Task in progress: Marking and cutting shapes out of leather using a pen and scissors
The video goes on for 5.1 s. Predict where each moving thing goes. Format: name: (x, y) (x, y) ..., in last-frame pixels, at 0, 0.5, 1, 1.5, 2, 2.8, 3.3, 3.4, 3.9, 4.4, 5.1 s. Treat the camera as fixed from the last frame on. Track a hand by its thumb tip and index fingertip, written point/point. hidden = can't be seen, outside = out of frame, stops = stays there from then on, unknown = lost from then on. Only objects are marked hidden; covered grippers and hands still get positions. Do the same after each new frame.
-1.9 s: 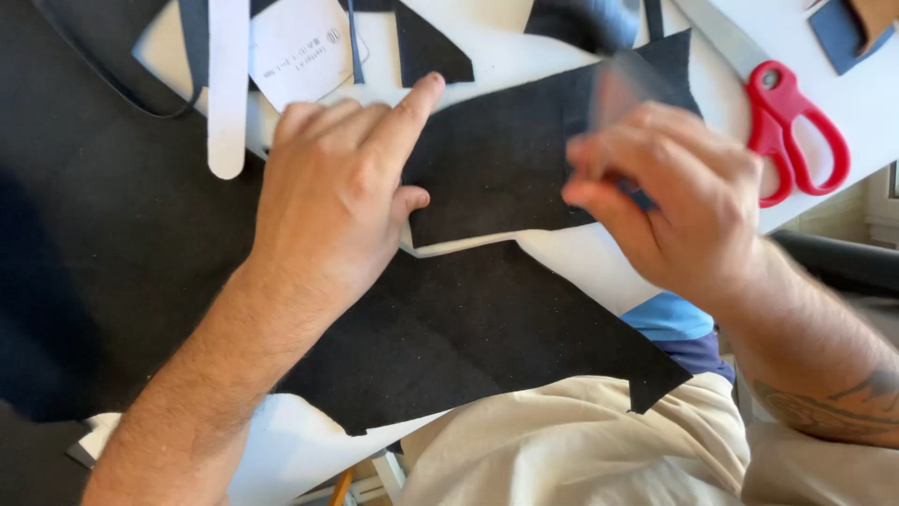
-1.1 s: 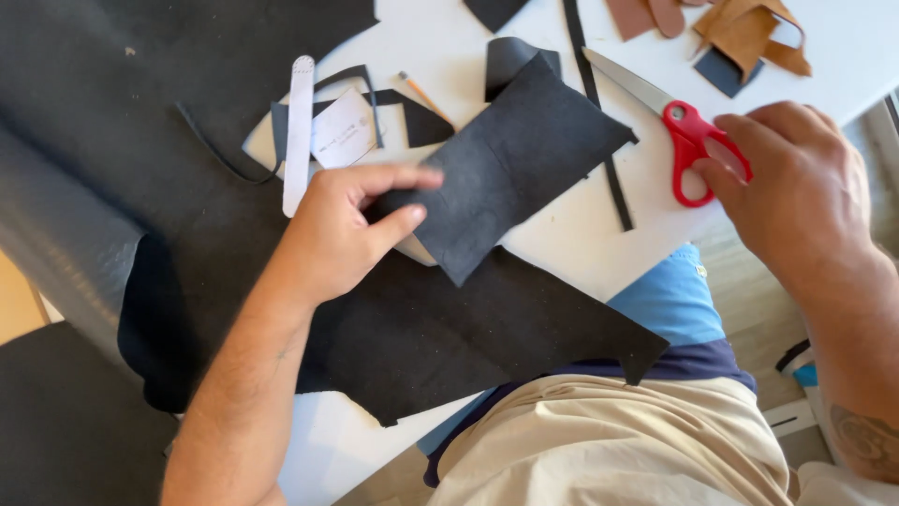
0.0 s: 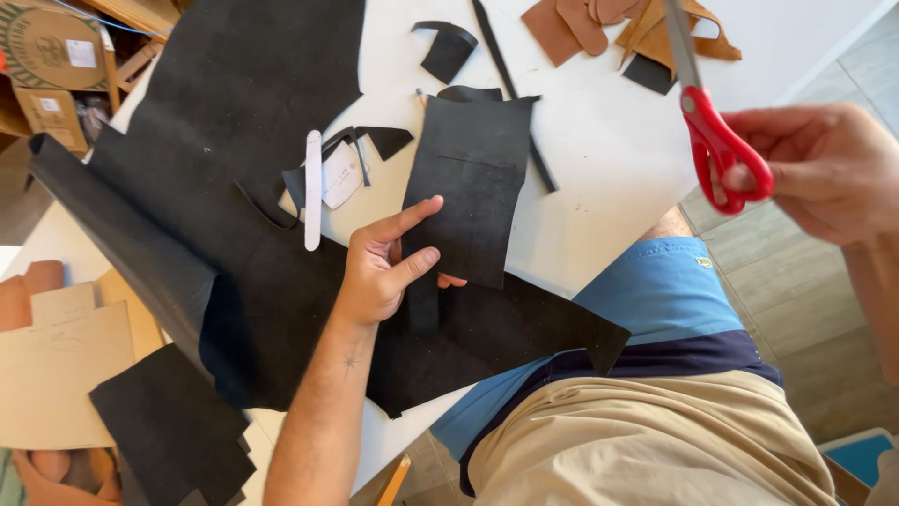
red-handled scissors: (694, 107) (739, 148) (656, 229) (589, 270) (568, 248) (570, 253) (571, 254) (571, 255) (569, 265) (564, 254) (567, 254)
black leather piece with a narrow tail: (466, 190) (487, 144) (398, 93) (395, 151) (416, 171) (422, 175) (423, 178) (424, 177) (424, 174) (428, 180) (446, 188)
left hand: (439, 253)/(439, 204) (491, 169)/(399, 71) (445, 152)/(321, 67) (470, 206)/(336, 153) (487, 216)/(363, 165) (487, 213)/(367, 158) (491, 219)/(376, 160) (498, 219)/(385, 160) (490, 224)/(379, 164) (490, 219)/(384, 158) (504, 222)/(397, 158)
right hand: (737, 178)/(710, 124) (684, 271)/(659, 204) (637, 319)/(628, 254) (572, 352)/(558, 286) (559, 321)/(552, 266) (563, 305)/(560, 274) (566, 306)/(563, 277) (566, 306)/(563, 277) (567, 319)/(557, 287) (562, 310)/(554, 275) (560, 306)/(574, 296)

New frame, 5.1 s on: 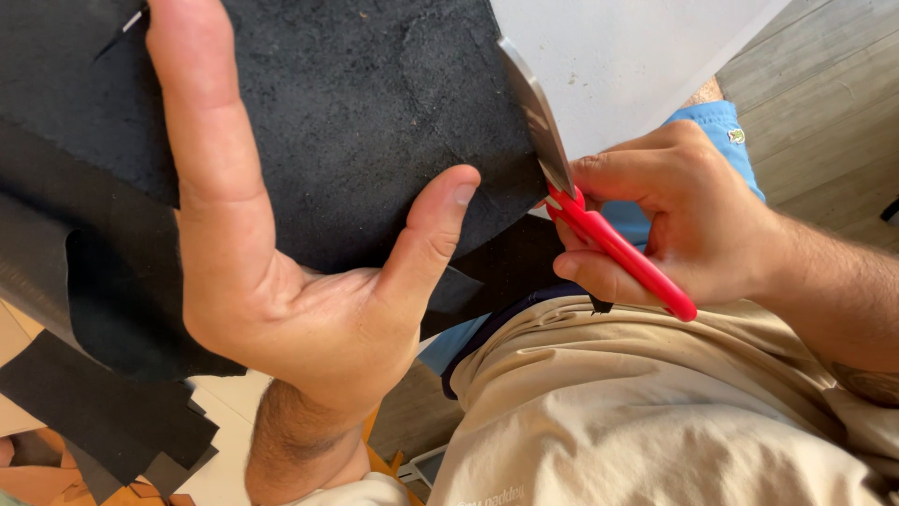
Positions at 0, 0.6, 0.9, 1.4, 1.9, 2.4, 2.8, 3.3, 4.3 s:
red-handled scissors: (567, 204) (570, 213) (571, 212) (577, 211) (568, 210) (565, 203) (566, 192) (562, 197) (562, 180)
black leather piece with a narrow tail: (330, 98) (336, 95) (329, 88) (309, 21) (338, 50) (324, 3) outside outside (371, 26)
left hand: (454, 146)/(193, 46) (465, 154)/(215, 49) (470, 153)/(214, 41) (479, 163)/(236, 41) (456, 152)/(309, 56) (461, 141)/(310, 50) (468, 138)/(330, 44) (464, 136)/(321, 35) (476, 150)/(327, 43)
right hand: (552, 263)/(571, 240) (556, 247)/(546, 212) (559, 243)/(547, 217) (566, 236)/(552, 218) (558, 247)/(544, 222) (550, 247)/(565, 234) (547, 232)/(576, 227) (549, 225)/(547, 221) (547, 206)/(565, 220)

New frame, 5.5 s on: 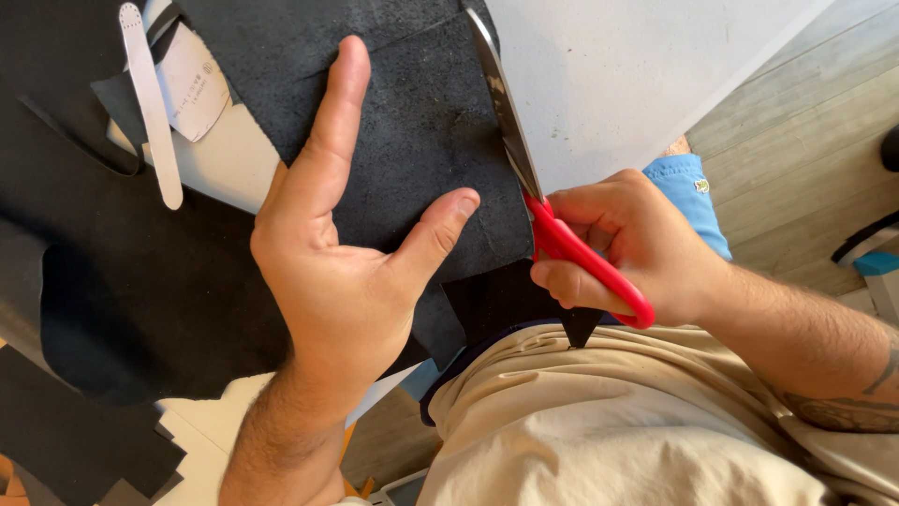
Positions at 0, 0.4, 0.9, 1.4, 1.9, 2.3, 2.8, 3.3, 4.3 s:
red-handled scissors: (539, 208) (540, 203) (548, 219) (562, 245) (566, 286) (571, 307) (560, 302) (567, 309) (537, 244)
black leather piece with a narrow tail: (400, 98) (410, 103) (410, 128) (417, 164) (441, 214) (463, 237) (473, 242) (492, 262) hidden
left hand: (469, 186)/(349, 60) (479, 192)/(367, 68) (471, 210)/(374, 77) (469, 262)/(388, 106) (437, 333)/(413, 178) (435, 362)/(447, 208) (457, 368)/(473, 198) (437, 385)/(495, 228) unknown
right hand: (536, 273)/(557, 277) (540, 254)/(579, 259) (553, 257)/(541, 238) (564, 283)/(550, 249) (580, 305)/(551, 284) (594, 343)/(556, 316) (585, 346)/(552, 314) (591, 329)/(629, 324) (534, 291)/(524, 284)

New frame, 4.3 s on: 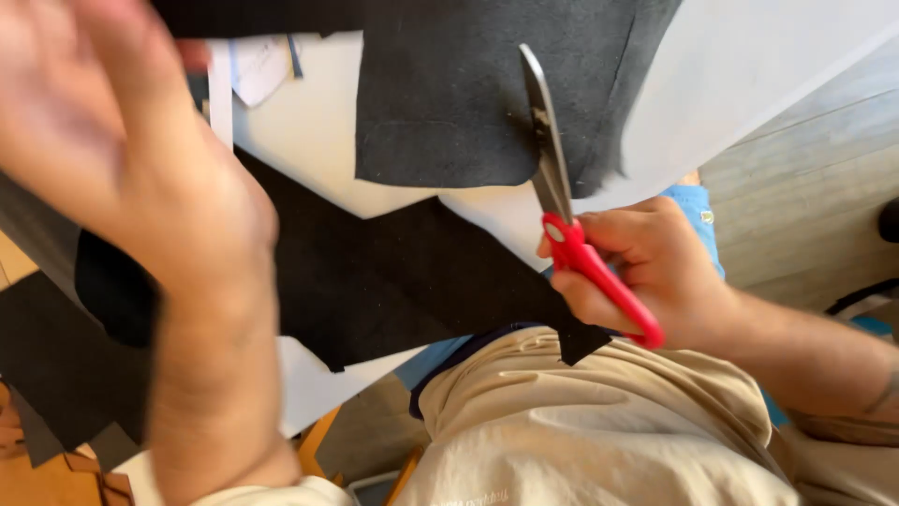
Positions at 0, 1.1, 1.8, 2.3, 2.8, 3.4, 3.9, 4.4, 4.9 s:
red-handled scissors: (563, 232) (508, 228) (515, 235) (517, 247) (517, 253) (510, 235) (514, 232) (515, 235) (518, 252)
black leather piece with a narrow tail: hidden (512, 63) (515, 95) (497, 115) (491, 124) (498, 130) (506, 138) (499, 145) (484, 157)
right hand: (555, 275)/(546, 267) (503, 270)/(491, 246) (507, 280)/(500, 249) (515, 281)/(505, 256) (513, 286)/(506, 269) (504, 286)/(495, 249) (509, 273)/(502, 249) (509, 268)/(503, 250) (503, 288)/(498, 257)

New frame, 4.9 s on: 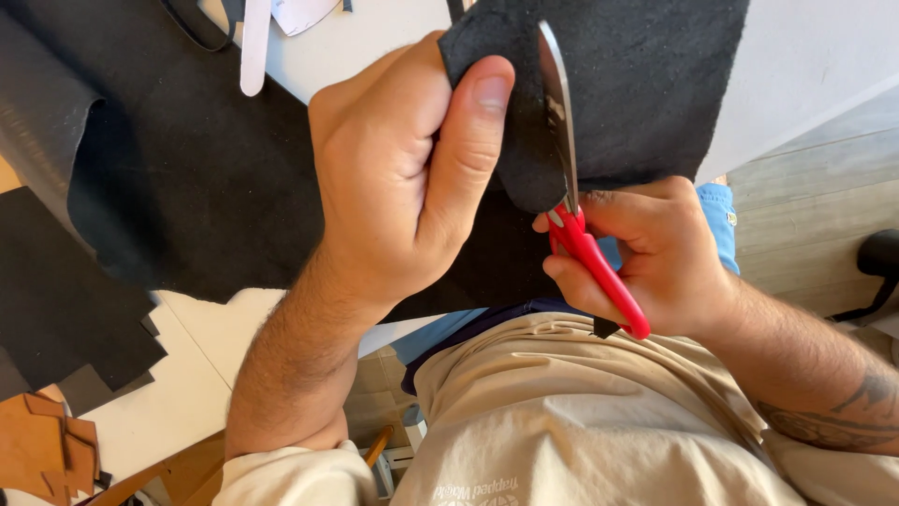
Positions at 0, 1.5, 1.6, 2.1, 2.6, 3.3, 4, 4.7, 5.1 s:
red-handled scissors: (567, 222) (572, 208) (573, 203) (586, 192) (578, 193) (578, 189) (583, 206) (588, 179) (558, 210)
black leather piece with a narrow tail: (618, 84) (621, 73) (620, 75) (629, 71) (639, 71) (657, 58) (606, 91) (661, 31) (623, 48)
left hand: (488, 73)/(437, 149) (489, 68)/(445, 146) (490, 64)/(447, 143) (518, 77)/(470, 142) (519, 76)/(468, 147) (531, 103)/(490, 167) (517, 147)/(491, 193) (585, 143)/(550, 170) (518, 105)/(497, 175)
right hand: (549, 258)/(543, 226) (551, 243)/(584, 250) (549, 248)/(585, 253) (559, 232)/(608, 237) (580, 233)/(602, 241) (567, 219)/(594, 232) (572, 237)/(565, 203) (563, 222)/(588, 242) (534, 241)/(581, 264)

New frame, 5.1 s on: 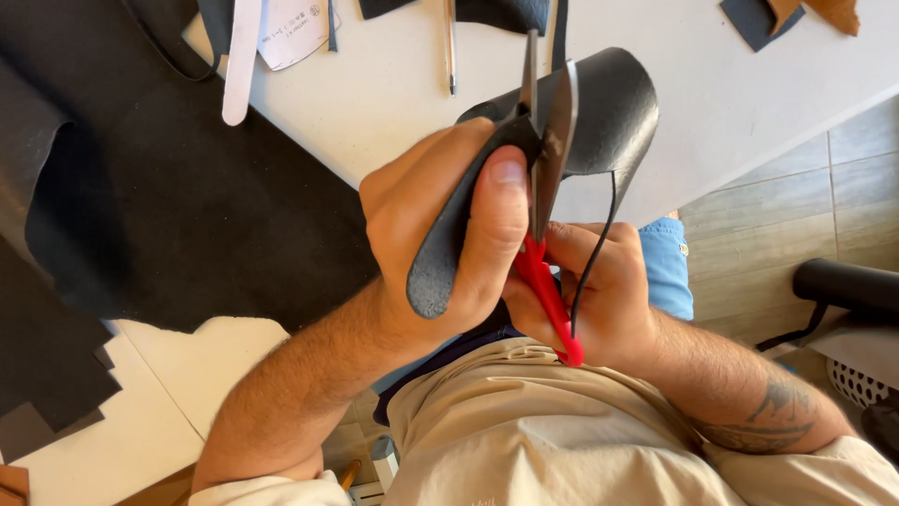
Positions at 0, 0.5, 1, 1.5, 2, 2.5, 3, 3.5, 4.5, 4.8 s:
red-handled scissors: (535, 242) (547, 235) (540, 231) (543, 243) (531, 235) (531, 215) (517, 200) (548, 126) outside outside
black leather piece with a narrow tail: (597, 110) (609, 109) (591, 108) (572, 112) (570, 102) (548, 84) (507, 80) (408, 46) stops
small rounded black leather strip: hidden hidden hidden hidden hidden hidden hidden (331, 77) (558, 119) (556, 121)
left hand: (510, 154)/(487, 212) (524, 167)/(485, 220) (515, 161)/(482, 207) (500, 169)/(458, 213) (498, 140)/(482, 185) (487, 135)/(458, 178) (447, 135)/(453, 159) (404, 111)/(388, 168) (491, 216)/(493, 195) (529, 184)/(556, 130)
right hand: (514, 271)/(557, 293) (521, 256)/(572, 278) (519, 263)/(554, 270) (532, 273)/(527, 242) (518, 269)/(514, 243) (519, 250)/(536, 237) (508, 238)/(503, 196) (541, 177)/(537, 159) (626, 37)/outside (629, 50)/outside

